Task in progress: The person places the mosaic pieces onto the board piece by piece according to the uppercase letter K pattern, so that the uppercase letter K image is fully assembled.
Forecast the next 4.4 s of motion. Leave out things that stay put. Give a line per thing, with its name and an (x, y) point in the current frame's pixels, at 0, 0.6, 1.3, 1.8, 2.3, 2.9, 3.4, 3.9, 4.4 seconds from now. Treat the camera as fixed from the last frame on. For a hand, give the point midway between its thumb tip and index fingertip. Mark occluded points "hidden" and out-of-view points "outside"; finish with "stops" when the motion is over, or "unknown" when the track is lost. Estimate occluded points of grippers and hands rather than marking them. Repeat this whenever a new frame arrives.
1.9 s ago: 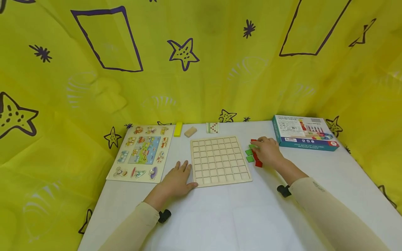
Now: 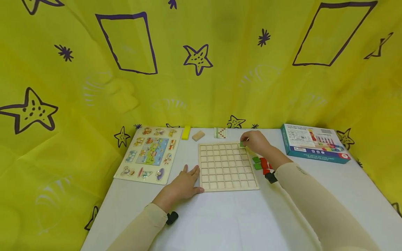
green square mosaic tile: (242, 145) (218, 143) (210, 146) stops
right hand: (244, 144) (220, 143) (212, 145) (212, 147) (211, 145) (235, 137) (254, 146) (258, 157) (258, 160)

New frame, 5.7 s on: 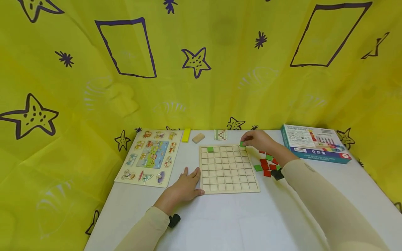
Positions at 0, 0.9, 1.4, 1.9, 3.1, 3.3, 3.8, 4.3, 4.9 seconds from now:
green square mosaic tile: (242, 144) (220, 148) (213, 154) stops
right hand: (244, 144) (222, 148) (215, 151) (212, 153) (215, 147) (219, 142) (237, 140) (251, 149) (259, 166)

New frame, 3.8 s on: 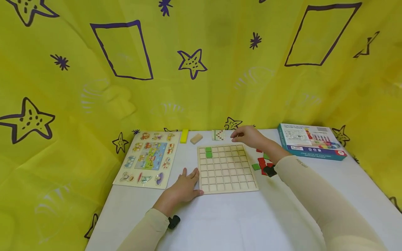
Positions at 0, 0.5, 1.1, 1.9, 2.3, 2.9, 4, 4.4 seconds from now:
green square mosaic tile: (256, 167) (256, 167) (255, 166) (255, 165) (250, 154) (232, 151) (211, 159) (210, 160)
right hand: (234, 140) (248, 148) (257, 165) (258, 164) (252, 154) (235, 150) (212, 157) (211, 160)

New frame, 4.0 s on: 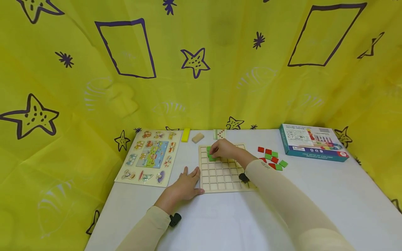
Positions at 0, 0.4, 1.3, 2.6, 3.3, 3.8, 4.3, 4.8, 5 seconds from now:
green square mosaic tile: (275, 154) (275, 154) (275, 154) (275, 154) (274, 154) (265, 149) (242, 148) (224, 154) (217, 158)
right hand: (214, 157) (212, 159) (220, 150) (274, 151) (277, 155) (268, 148) (245, 147) (227, 153) (220, 157)

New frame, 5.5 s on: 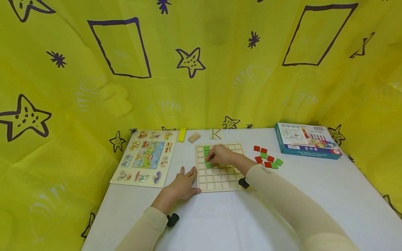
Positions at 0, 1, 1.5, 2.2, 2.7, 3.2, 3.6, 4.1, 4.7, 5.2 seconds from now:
green square mosaic tile: (264, 155) (264, 155) (264, 155) (264, 155) (263, 155) (261, 154) (243, 148) (226, 156) (212, 169) (208, 172)
right hand: (211, 164) (210, 165) (212, 161) (261, 152) (265, 156) (262, 153) (246, 147) (228, 155) (213, 167) (211, 171)

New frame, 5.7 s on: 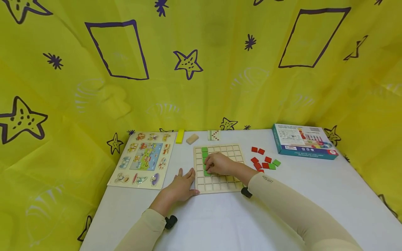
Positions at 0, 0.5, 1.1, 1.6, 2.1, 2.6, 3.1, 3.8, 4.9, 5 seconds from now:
green square mosaic tile: (276, 162) (276, 162) (276, 162) (276, 162) (269, 154) (250, 151) (229, 156) (211, 173) (208, 180) (208, 180)
right hand: (209, 173) (228, 157) (274, 159) (280, 164) (273, 154) (254, 150) (233, 156) (216, 173) (213, 177) (217, 173)

